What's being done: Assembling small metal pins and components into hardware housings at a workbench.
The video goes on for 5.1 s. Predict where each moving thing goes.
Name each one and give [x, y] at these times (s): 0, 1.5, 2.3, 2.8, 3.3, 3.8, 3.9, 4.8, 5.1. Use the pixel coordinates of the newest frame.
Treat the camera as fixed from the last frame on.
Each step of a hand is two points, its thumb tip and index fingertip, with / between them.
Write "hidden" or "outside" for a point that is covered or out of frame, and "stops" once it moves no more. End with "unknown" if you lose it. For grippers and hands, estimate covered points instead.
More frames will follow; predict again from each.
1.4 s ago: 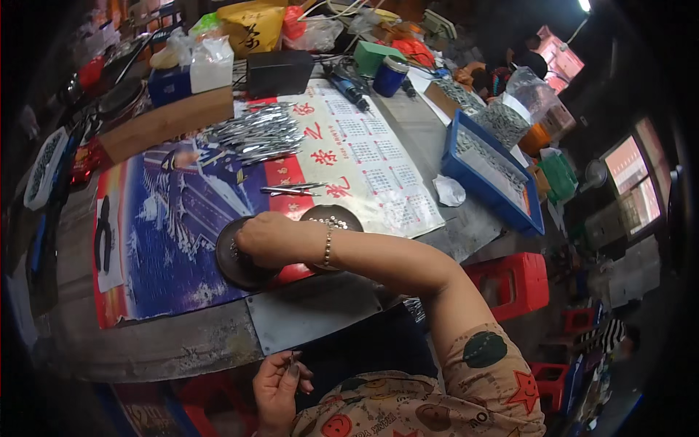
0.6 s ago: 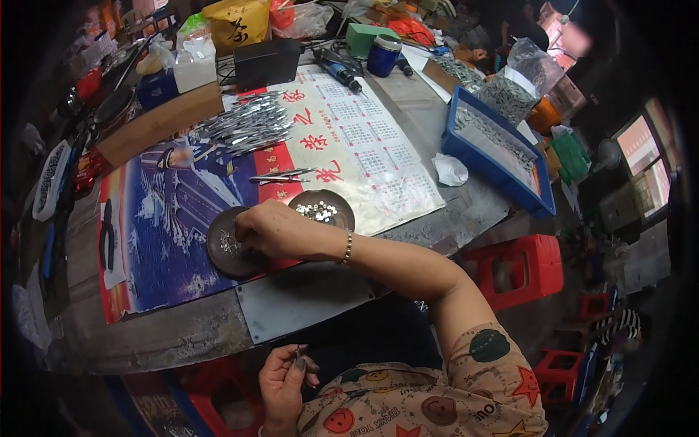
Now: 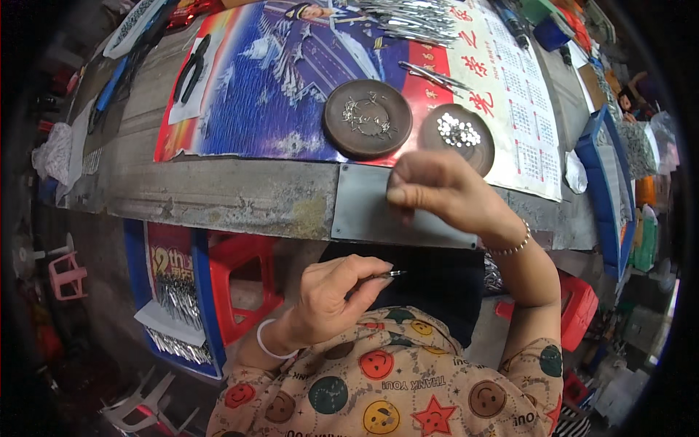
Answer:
slim metal tweezer-like housing: [388, 274] [387, 274] [402, 249] [417, 254] hidden hidden hidden [419, 260] [422, 262]
left hand: [377, 276]/[382, 262] [382, 287]/[387, 272] [388, 257]/[401, 243] [404, 262]/[416, 246] [493, 301]/[507, 269] [434, 407]/[463, 364] unknown
right hand: [391, 196]/[400, 200] [409, 273]/[411, 266] [453, 218]/[458, 204] [456, 179]/[462, 168] [450, 183]/[451, 167] [456, 185]/[462, 177] [461, 191]/[469, 183] [423, 277]/[433, 268] [424, 275]/[436, 268]

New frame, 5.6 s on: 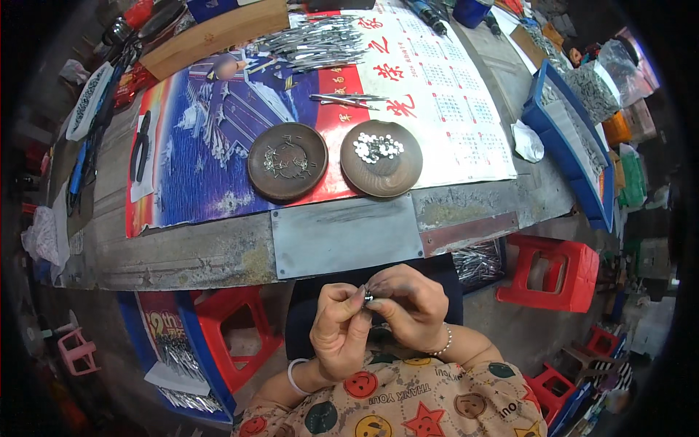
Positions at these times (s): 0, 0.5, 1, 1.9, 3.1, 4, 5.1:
slim metal tweezer-like housing: [366, 297] [372, 299] [362, 305] [374, 310] [378, 296] [362, 304] [361, 242]
left hand: [367, 312]/[365, 295] [369, 313]/[373, 294] [362, 319]/[361, 298] [369, 324]/[369, 313] [379, 311]/[381, 297] [363, 325]/[357, 307] [354, 255]/[363, 236]
right hand: [370, 302]/[378, 291] [359, 310]/[375, 303] [430, 244]/[458, 217] [387, 273]/[381, 257] [378, 289]/[390, 291] [361, 293]/[382, 298] [466, 220]/[460, 223]

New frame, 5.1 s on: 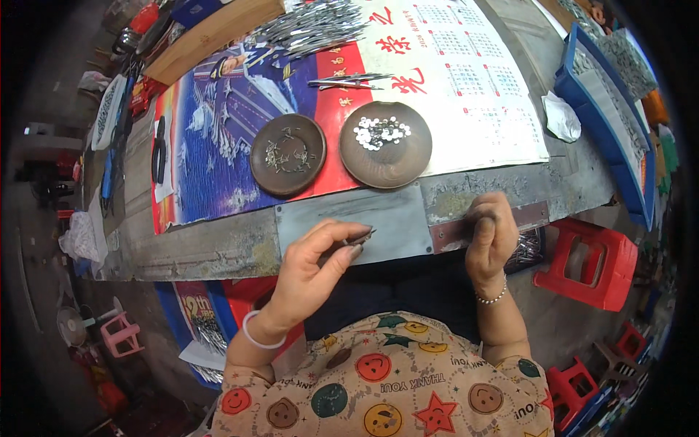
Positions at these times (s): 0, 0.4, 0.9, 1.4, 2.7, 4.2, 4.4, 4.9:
slim metal tweezer-like housing: [360, 237] [387, 206] [337, 215] [362, 213] [373, 289] [369, 293] [369, 289] [363, 284]
left hand: [353, 251]/[363, 231] [373, 218]/[386, 204] [320, 233]/[340, 216] [349, 229]/[367, 211] [365, 303]/[377, 276] [372, 315]/[362, 285] [368, 315]/[358, 284] [365, 310]/[356, 283]
right hand: [479, 215]/[475, 215] [469, 228]/[469, 226] [471, 278]/[479, 267] [465, 272]/[470, 249] [438, 271]/[457, 243] [366, 292]/[378, 284] [359, 298]/[375, 286] [362, 285]/[369, 267]

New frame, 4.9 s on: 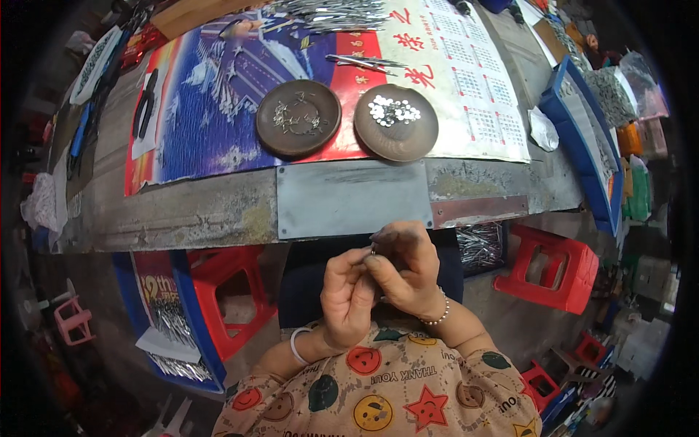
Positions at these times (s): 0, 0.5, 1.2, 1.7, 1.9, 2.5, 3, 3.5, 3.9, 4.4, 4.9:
slim metal tweezer-like housing: [371, 251] [375, 261] [362, 252] [360, 250] [363, 256] [340, 283] hidden hidden hidden hidden hidden
left hand: [370, 281]/[363, 252] [367, 277]/[361, 247] [362, 271]/[355, 242] [353, 270]/[355, 242] [356, 277]/[352, 246] [339, 307]/[319, 270] [174, 333]/[168, 324] [164, 302]/[152, 285] [341, 105]/[358, 89] [373, 71]/[373, 66] [342, 44]/[344, 38]
right hand: [372, 252]/[381, 233] [388, 229]/[381, 227] [367, 248]/[369, 245] [356, 259]/[362, 252] [365, 256]/[364, 253] [351, 276]/[354, 268] [338, 265]/[343, 236] [340, 293]/[345, 264] [338, 290]/[350, 270] [332, 291]/[337, 249] [331, 283]/[338, 249]

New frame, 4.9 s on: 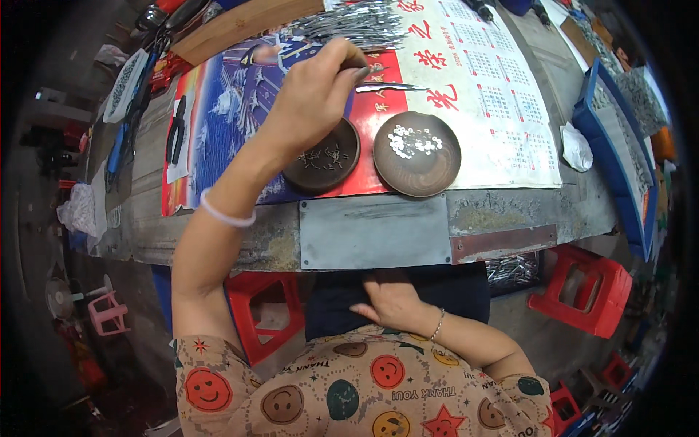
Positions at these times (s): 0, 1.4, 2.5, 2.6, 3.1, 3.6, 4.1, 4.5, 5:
slim metal tweezer-like housing: [369, 71] [333, 297] [334, 294] [334, 295] [343, 293] [353, 309] [366, 319] stops
tiny metal pin: hidden hidden hidden hidden [316, 132] [329, 296] [345, 309] [348, 306] [352, 309]
left hand: [354, 75]/[356, 68] [330, 306]/[337, 292] [334, 302]/[339, 289] [334, 302]/[339, 289] [339, 302]/[346, 286] [344, 311]/[344, 302] [363, 322]/[354, 312] [365, 319]/[356, 310] [363, 325]/[353, 316]
right hand: [356, 305]/[366, 272] [336, 153]/[343, 142] [326, 134]/[330, 126] [324, 133]/[329, 126] [324, 133]/[323, 130] [333, 290]/[333, 287] [352, 314]/[349, 303] [354, 311]/[350, 298] [355, 314]/[353, 304]

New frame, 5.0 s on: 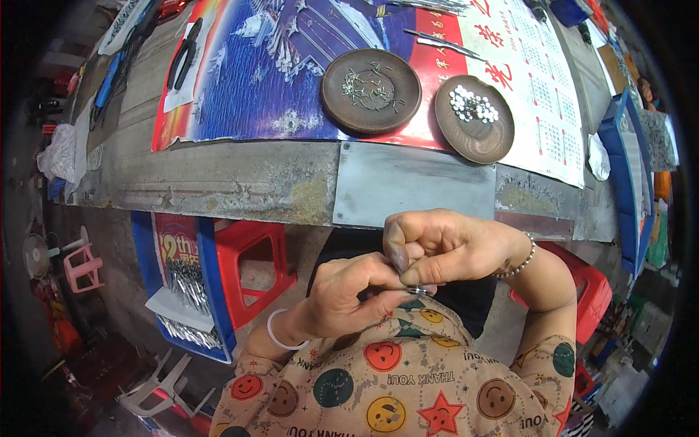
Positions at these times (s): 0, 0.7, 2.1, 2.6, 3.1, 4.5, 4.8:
slim metal tweezer-like housing: [414, 291] [414, 298] [411, 257] [396, 255] [391, 249] [425, 246] [426, 248]
tiny metal pin: [402, 276] [414, 289] hidden hidden hidden hidden hidden
left hand: [405, 295]/[397, 285] [408, 300]/[400, 289] [399, 258]/[413, 235] [386, 258]/[397, 244] [381, 253]/[391, 239] [414, 263]/[429, 237] [412, 270]/[427, 242]
right hand: [406, 282]/[404, 270] [420, 296]/[418, 283] [428, 274]/[424, 242] [495, 159]/[498, 146] [476, 135]/[479, 133] [431, 265]/[440, 252] [423, 263]/[437, 252]

